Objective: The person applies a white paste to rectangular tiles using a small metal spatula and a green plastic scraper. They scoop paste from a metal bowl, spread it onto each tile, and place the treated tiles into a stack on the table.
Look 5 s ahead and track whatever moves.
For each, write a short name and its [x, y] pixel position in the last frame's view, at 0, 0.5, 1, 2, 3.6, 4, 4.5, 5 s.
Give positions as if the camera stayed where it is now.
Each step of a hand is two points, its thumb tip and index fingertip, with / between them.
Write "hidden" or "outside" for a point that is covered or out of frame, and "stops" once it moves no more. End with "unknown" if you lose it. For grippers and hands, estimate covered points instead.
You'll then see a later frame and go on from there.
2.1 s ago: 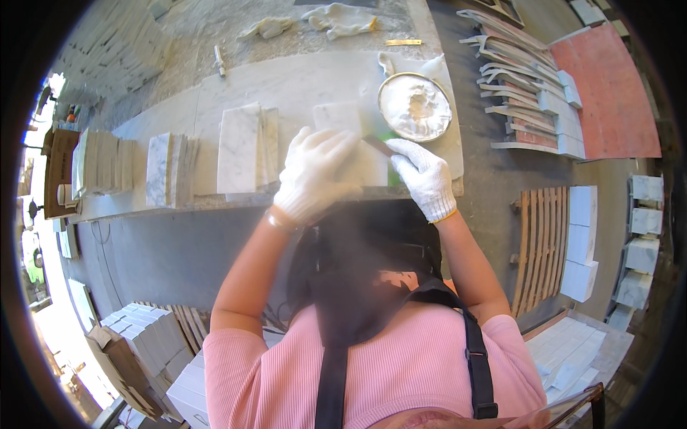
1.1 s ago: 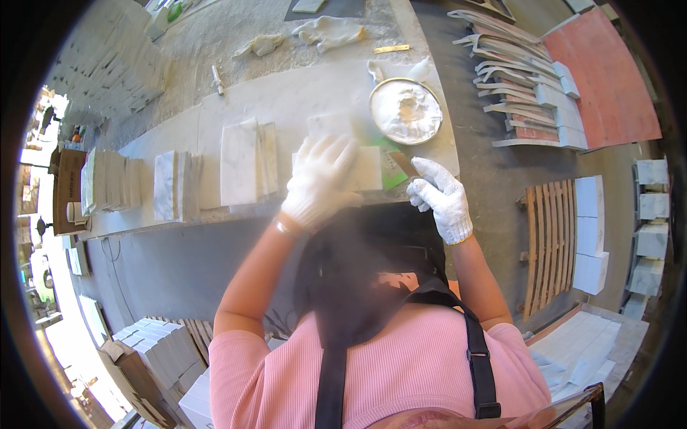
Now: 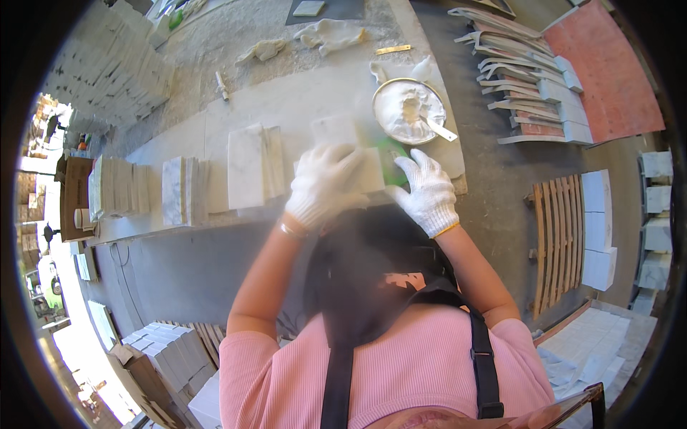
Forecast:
white rectangular marble tile: [343, 173] [341, 176] [339, 177] [341, 180] [340, 178] [339, 176] [355, 187] [352, 170]
green plastic scraper: [394, 163] [396, 166] [379, 155] [380, 171] [377, 163] [382, 161] [378, 170] [378, 170]
left hand: [363, 200]/[360, 156] [363, 203]/[360, 157] [362, 200]/[361, 158] [361, 200]/[361, 161] [361, 198]/[362, 157] [358, 207]/[348, 154] [364, 220]/[359, 164] [369, 207]/[335, 127]
right hand: [392, 188]/[400, 158] [401, 187]/[406, 159] [388, 169]/[393, 137] [393, 182]/[397, 150] [386, 174]/[400, 137] [390, 181]/[392, 150] [403, 184]/[378, 164] [436, 134]/[442, 113]

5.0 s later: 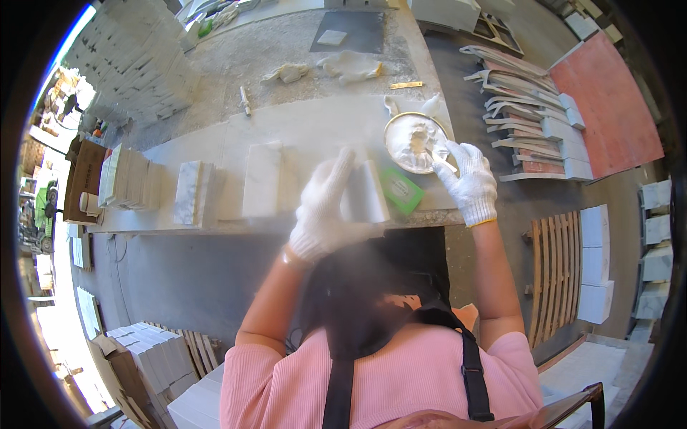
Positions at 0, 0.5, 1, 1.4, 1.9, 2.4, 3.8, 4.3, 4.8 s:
white rectangular marble tile: [363, 191] [356, 178] [359, 175] [427, 178] [458, 187] [460, 196] stops
small metal spatula: [443, 162] [444, 158] [428, 143] [494, 162] [488, 176] [477, 168] [468, 187] [477, 169] [477, 169]
left hand: [375, 227]/[352, 151] [378, 201]/[349, 144] [377, 198]/[348, 142] [428, 191]/[428, 170] [458, 187]/[455, 180] [459, 217]/[471, 189] [464, 207]/[474, 181] [465, 210]/[471, 181] [461, 208]/[470, 184]
right hand: [441, 166]/[447, 146] [451, 166]/[448, 155] [447, 150]/[441, 143] [499, 178]/[499, 160] [495, 191]/[496, 173] [486, 182]/[486, 164] [483, 196]/[480, 177] [486, 188]/[484, 169] [484, 186]/[482, 167]

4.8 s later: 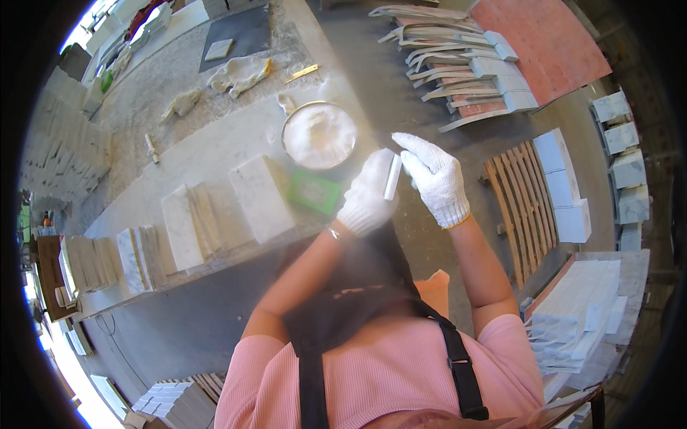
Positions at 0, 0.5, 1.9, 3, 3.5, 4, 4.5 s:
white rectangular marble tile: [391, 177] [389, 170] [377, 172] [322, 253] [321, 256] [324, 256] [337, 248]
small metal spatula: [391, 145] [432, 157] [375, 164] [349, 138] [352, 144] [357, 151] [357, 151]
left hand: [390, 188]/[392, 159] [393, 188]/[404, 167] [381, 181]/[383, 168] [329, 233]/[328, 210] [335, 241]/[330, 221] [332, 238]/[329, 213] [340, 228]/[341, 211]
right hand: [403, 163]/[395, 142] [444, 174]/[438, 152] [406, 175]/[390, 164] [355, 144]/[352, 137] [313, 198]/[305, 174] [368, 195]/[363, 179] [352, 245]/[347, 217]

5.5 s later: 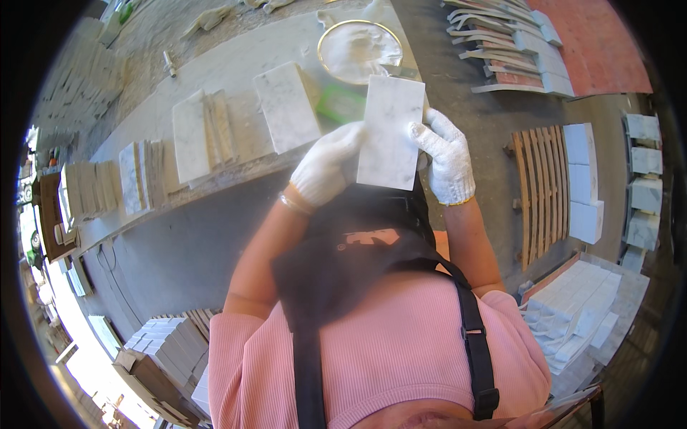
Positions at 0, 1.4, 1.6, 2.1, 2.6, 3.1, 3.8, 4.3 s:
white rectangular marble tile: [391, 133] [329, 128] [316, 132] [304, 139] stops
left hand: [359, 132]/[376, 128] [316, 138]/[322, 123] [306, 147]/[316, 136] [301, 160]/[320, 168] [293, 155]/[322, 162] [295, 157]/[322, 161] [283, 167]/[304, 159] [252, 159]/[274, 152]
right hand: [413, 126]/[402, 114] [365, 161]/[378, 106] [360, 151]/[370, 104] [345, 124]/[345, 89] [353, 118]/[317, 101] [372, 118]/[331, 100] [373, 120]/[369, 92] [351, 129]/[350, 99]

